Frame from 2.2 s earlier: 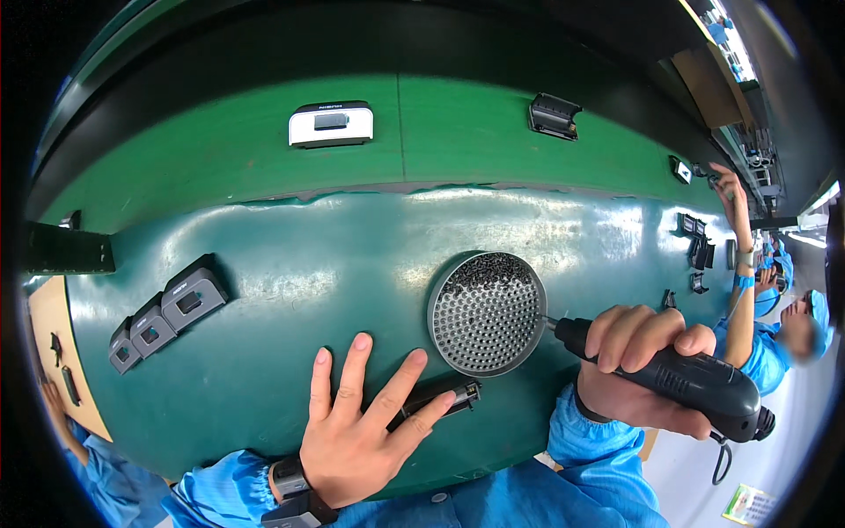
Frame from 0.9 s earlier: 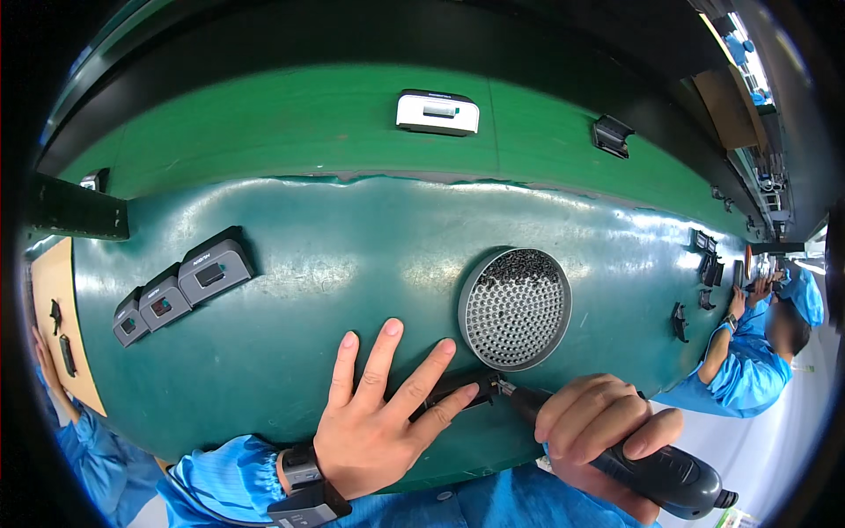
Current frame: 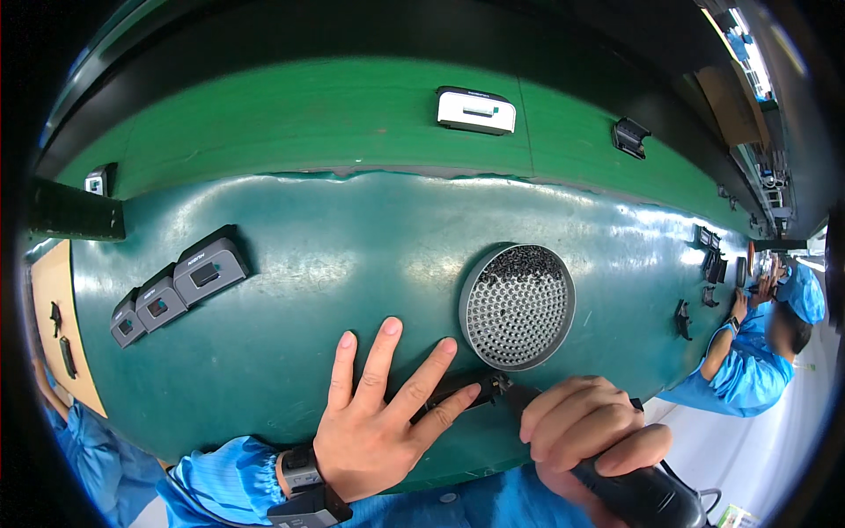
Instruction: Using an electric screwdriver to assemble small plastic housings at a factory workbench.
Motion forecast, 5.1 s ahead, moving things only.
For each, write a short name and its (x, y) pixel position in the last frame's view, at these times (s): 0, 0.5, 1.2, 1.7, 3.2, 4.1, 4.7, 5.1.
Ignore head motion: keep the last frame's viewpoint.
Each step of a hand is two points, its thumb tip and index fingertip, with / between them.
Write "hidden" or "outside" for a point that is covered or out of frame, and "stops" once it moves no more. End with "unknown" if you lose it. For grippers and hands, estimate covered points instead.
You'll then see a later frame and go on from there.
black electric screwdriver: (618, 473) (713, 427) (714, 371) outside (717, 365) (701, 422) outside outside
small black and silver plastic housing: (457, 392) (458, 396) (460, 397) (443, 407) (458, 399) (450, 405) (434, 411) (432, 410)
left hand: (435, 424)/(466, 394) (442, 435)/(472, 406) (444, 441)/(456, 386) (398, 452)/(401, 423) (437, 440)/(447, 407) (420, 454)/(427, 420) (378, 456)/(387, 428) (380, 450)/(387, 424)
right hand: outside/(626, 467) (728, 498)/(745, 397) (732, 441)/(716, 325) outside (745, 427)/(739, 326) (730, 490)/(746, 377) outside outside

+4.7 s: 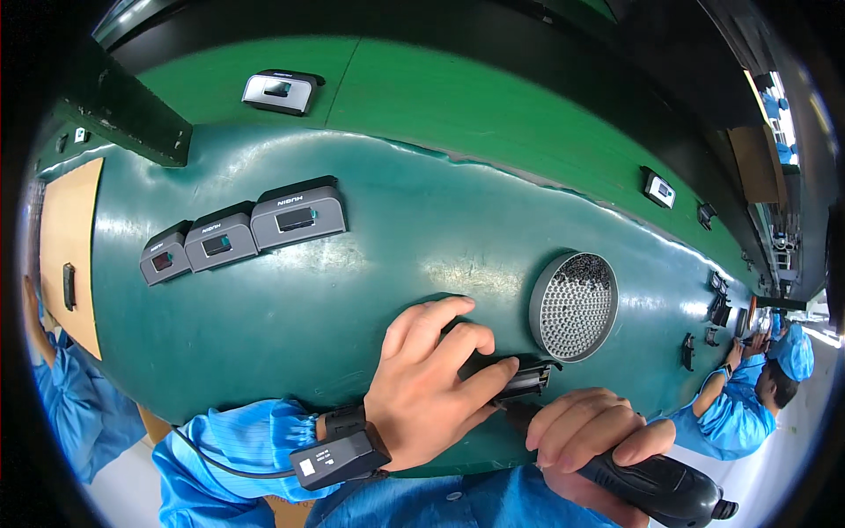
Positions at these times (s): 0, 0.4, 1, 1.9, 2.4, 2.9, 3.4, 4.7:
black electric screwdriver: (623, 467) (607, 468) (704, 486) (789, 413) (765, 488) (768, 463) (745, 392) (694, 414)
small black and silver plastic housing: (508, 378) (505, 377) (523, 392) (642, 152) stops
small black and silver plastic housing: (280, 92) (280, 92) (280, 92) hidden hidden (543, 468) (533, 381) (518, 369)
left hand: (478, 408)/(511, 371) (477, 403)/(507, 370) (500, 436)/(534, 400) (654, 109)/(640, 21) (724, 465)/(744, 495) outside (539, 427)/(565, 408) (518, 406)/(539, 386)
right hand: outside/(641, 458) outside/(617, 459) outside/(722, 466) unknown

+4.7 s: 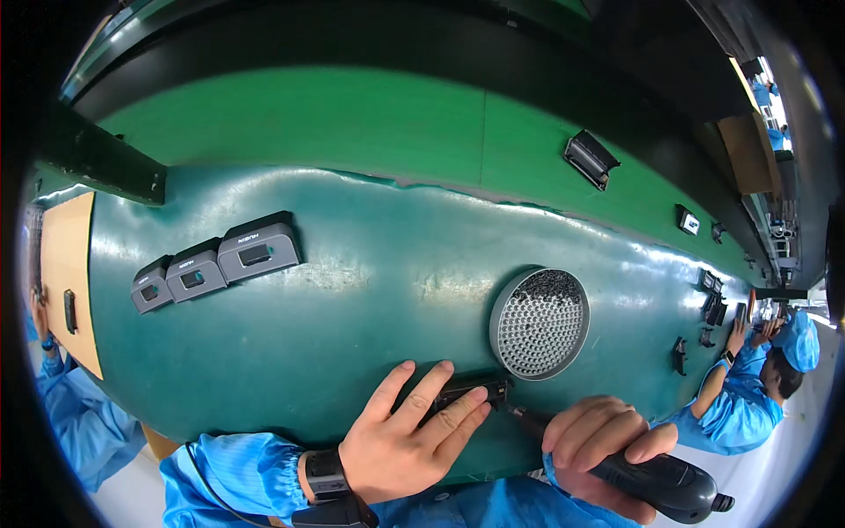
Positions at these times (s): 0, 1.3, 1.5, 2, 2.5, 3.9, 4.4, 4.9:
black electric screwdriver: (627, 465) (606, 476) (632, 493) (657, 401) (668, 408) (615, 458) (608, 449) (614, 494)
left hand: (454, 433)/(477, 415) (459, 430)/(482, 406) (459, 444)/(483, 421) (449, 419)/(470, 377) (470, 419)/(484, 378) (454, 417)/(464, 378) (454, 412)/(464, 373) (459, 428)/(471, 389)
right hand: outside/(648, 456) outside/(606, 464) outside/(623, 472) (673, 476)/(671, 367) (676, 480)/(678, 369) outside/(642, 451) (612, 526)/(632, 440) outside/(609, 463)

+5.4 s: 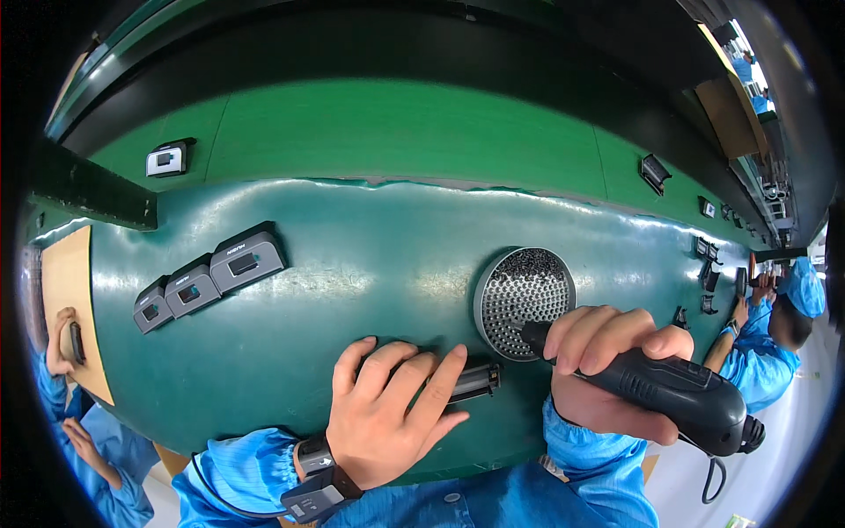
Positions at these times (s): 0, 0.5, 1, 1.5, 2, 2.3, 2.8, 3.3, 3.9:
black electric screwdriver: (640, 380) (622, 388) (581, 486) (491, 474) (567, 499) (642, 389) (623, 396) (546, 502) (490, 495)
left hand: (451, 415)/(452, 361) (434, 413)/(436, 373) (421, 422)/(431, 381) (406, 418)/(414, 380) (428, 427)/(438, 387) (439, 419)/(448, 375) (438, 420)/(445, 378) (416, 426)/(429, 385) (403, 424)/(415, 383)
right hand: (665, 455)/(664, 340) (646, 466)/(644, 349) outside/(627, 463) outside/(499, 460) outside/(562, 477) (678, 469)/(676, 354) (646, 472)/(640, 352) outside/(571, 490) outside/(485, 492)

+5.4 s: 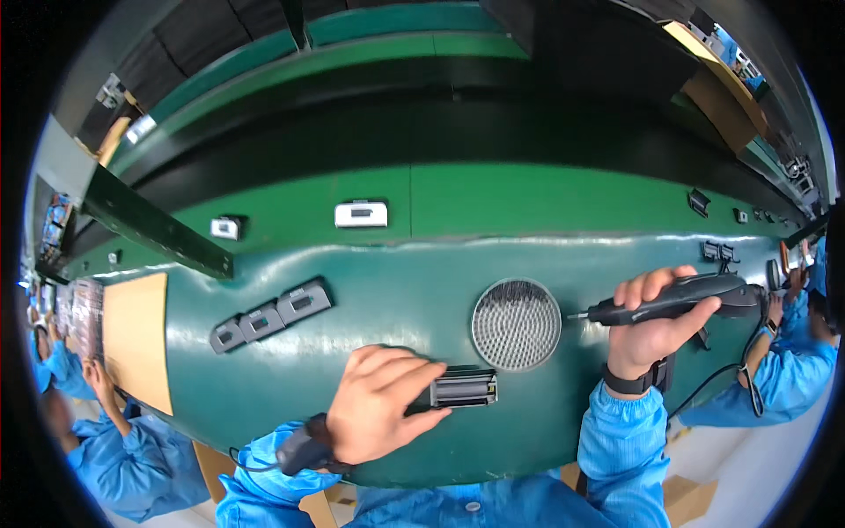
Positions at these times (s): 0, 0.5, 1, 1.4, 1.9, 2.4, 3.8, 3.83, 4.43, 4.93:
black electric screwdriver: (667, 301) (716, 329) (687, 409) (692, 454) (680, 465) (598, 342) (552, 364) (545, 370) (502, 365) (505, 379)
small black and silver plastic housing: (461, 388) (304, 217) (405, 211) stops
small black and silver plastic housing: (226, 227) hidden hidden hidden (442, 482) (442, 371) (456, 363) (456, 363) (449, 365) (449, 368)
left hand: (439, 409)/(437, 365) (291, 233)/(281, 184) (167, 281)/(164, 283) (210, 292)/(184, 272) (454, 497)/(469, 480) (448, 409)/(459, 380) (449, 392)/(466, 367) (446, 393)/(463, 368) (441, 388)/(456, 369) (442, 401)/(457, 374)
right hand: (719, 311)/(680, 268) (759, 332)/(720, 291) (735, 391)/(701, 366) (748, 437)/(716, 415) (728, 488)/(703, 410) (644, 381)/(624, 309) (584, 402)/(578, 341) (569, 417)/(559, 356) (509, 421)/(500, 353) (504, 432)/(500, 366)

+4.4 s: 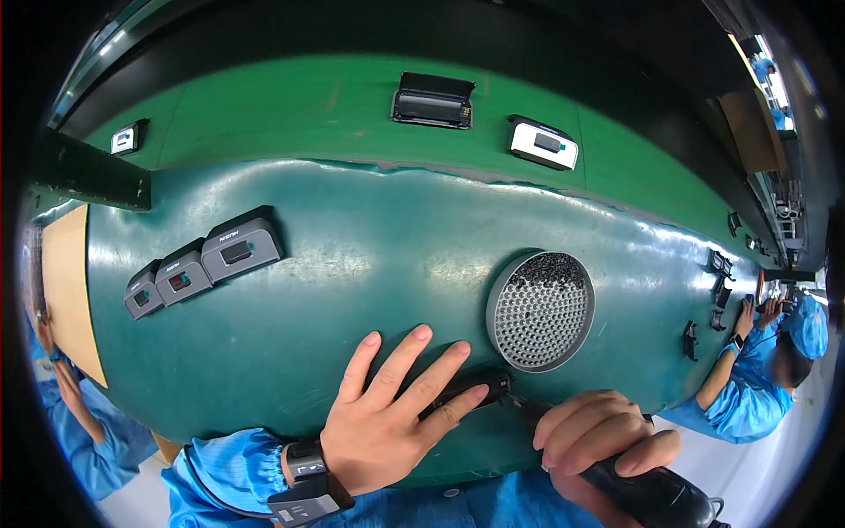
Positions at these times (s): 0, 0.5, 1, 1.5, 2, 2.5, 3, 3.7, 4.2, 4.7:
black electric screwdriver: (623, 469) (640, 507) (677, 425) (682, 450) (638, 470) (630, 494) (709, 422) (670, 424) (664, 427) outside
small black and silver plastic housing: (467, 392) (472, 403) (480, 391) (476, 399) (477, 393) (488, 394) (484, 406) (462, 410) (458, 420) (433, 414)
left hand: (447, 419)/(476, 395) (452, 444)/(483, 410) (459, 429)/(479, 384) (455, 432)/(468, 391) (457, 425)/(470, 388) (457, 432)/(478, 389) (466, 449)/(467, 389) (442, 442)/(445, 403) (434, 446)/(440, 411) (406, 440)/(416, 408)
right hand: outside/(644, 468) outside/(648, 498) (680, 497)/(692, 395) (685, 519)/(704, 411) outside/(673, 466) outside/(624, 474) (709, 501)/(737, 383) (674, 503)/(689, 370) (673, 513)/(689, 379) outside

